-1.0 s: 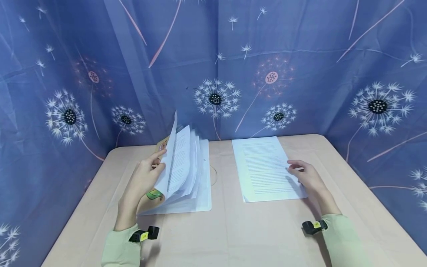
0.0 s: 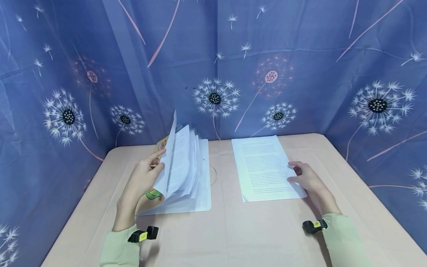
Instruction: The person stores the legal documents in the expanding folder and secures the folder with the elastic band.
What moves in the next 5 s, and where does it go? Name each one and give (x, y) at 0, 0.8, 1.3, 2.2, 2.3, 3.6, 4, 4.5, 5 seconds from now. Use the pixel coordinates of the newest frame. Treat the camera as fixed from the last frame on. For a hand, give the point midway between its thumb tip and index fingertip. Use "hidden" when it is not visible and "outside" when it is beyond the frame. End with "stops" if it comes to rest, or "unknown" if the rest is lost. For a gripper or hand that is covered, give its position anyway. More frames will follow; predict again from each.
right hand: (291, 172) (292, 169) (293, 168) (294, 169) (294, 169) (291, 167) (289, 165) (290, 164) (292, 159)

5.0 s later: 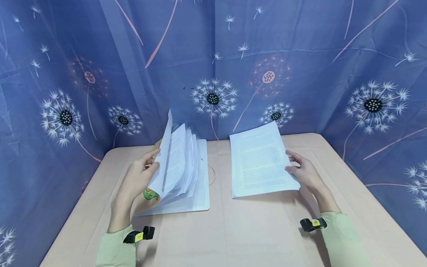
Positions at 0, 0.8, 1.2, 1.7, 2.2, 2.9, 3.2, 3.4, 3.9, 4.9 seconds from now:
stack of printed white documents: (261, 162) (259, 157) (258, 156) (255, 154) (251, 152) (238, 153) (234, 153) (231, 154) (226, 155) (223, 156)
right hand: (289, 158) (289, 155) (288, 155) (284, 152) (280, 150) (268, 148) (263, 148) (260, 149) (254, 150) (251, 151)

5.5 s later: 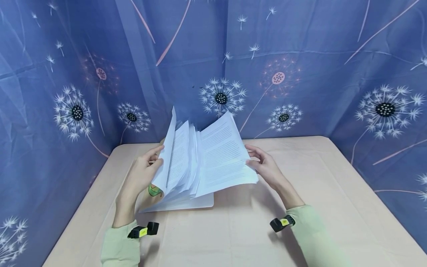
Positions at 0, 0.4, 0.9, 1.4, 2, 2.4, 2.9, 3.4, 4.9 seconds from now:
stack of printed white documents: (222, 156) (221, 155) (220, 155) (216, 160) (211, 158) (208, 160) (206, 163) (203, 166) (199, 171)
right hand: (248, 154) (246, 152) (246, 151) (239, 157) (232, 156) (226, 159) (220, 163) (214, 167) (205, 175)

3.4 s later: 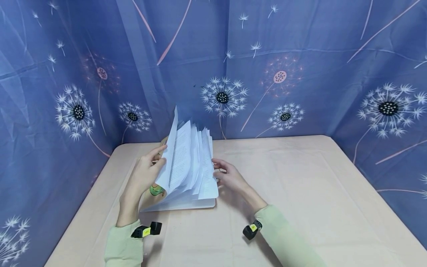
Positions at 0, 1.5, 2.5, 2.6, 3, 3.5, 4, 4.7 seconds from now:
left hand: (167, 151) (169, 151) (172, 151) (173, 152) (179, 154) (189, 159) (197, 164) (206, 174)
right hand: (215, 166) (206, 174) (206, 175) (206, 175) (211, 177) (220, 172) (226, 171) (228, 171)

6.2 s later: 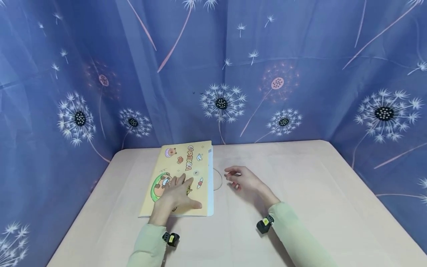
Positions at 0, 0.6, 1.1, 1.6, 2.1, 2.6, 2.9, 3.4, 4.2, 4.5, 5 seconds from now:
right hand: (228, 174) (225, 177) (218, 175) (212, 173) (211, 170) (206, 171) (204, 172) (201, 175) stops

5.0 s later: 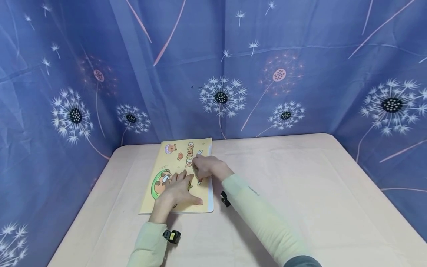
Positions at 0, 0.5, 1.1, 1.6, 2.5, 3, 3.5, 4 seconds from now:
right hand: (199, 173) (200, 172) (198, 173) (197, 175) (207, 168) (212, 169) stops

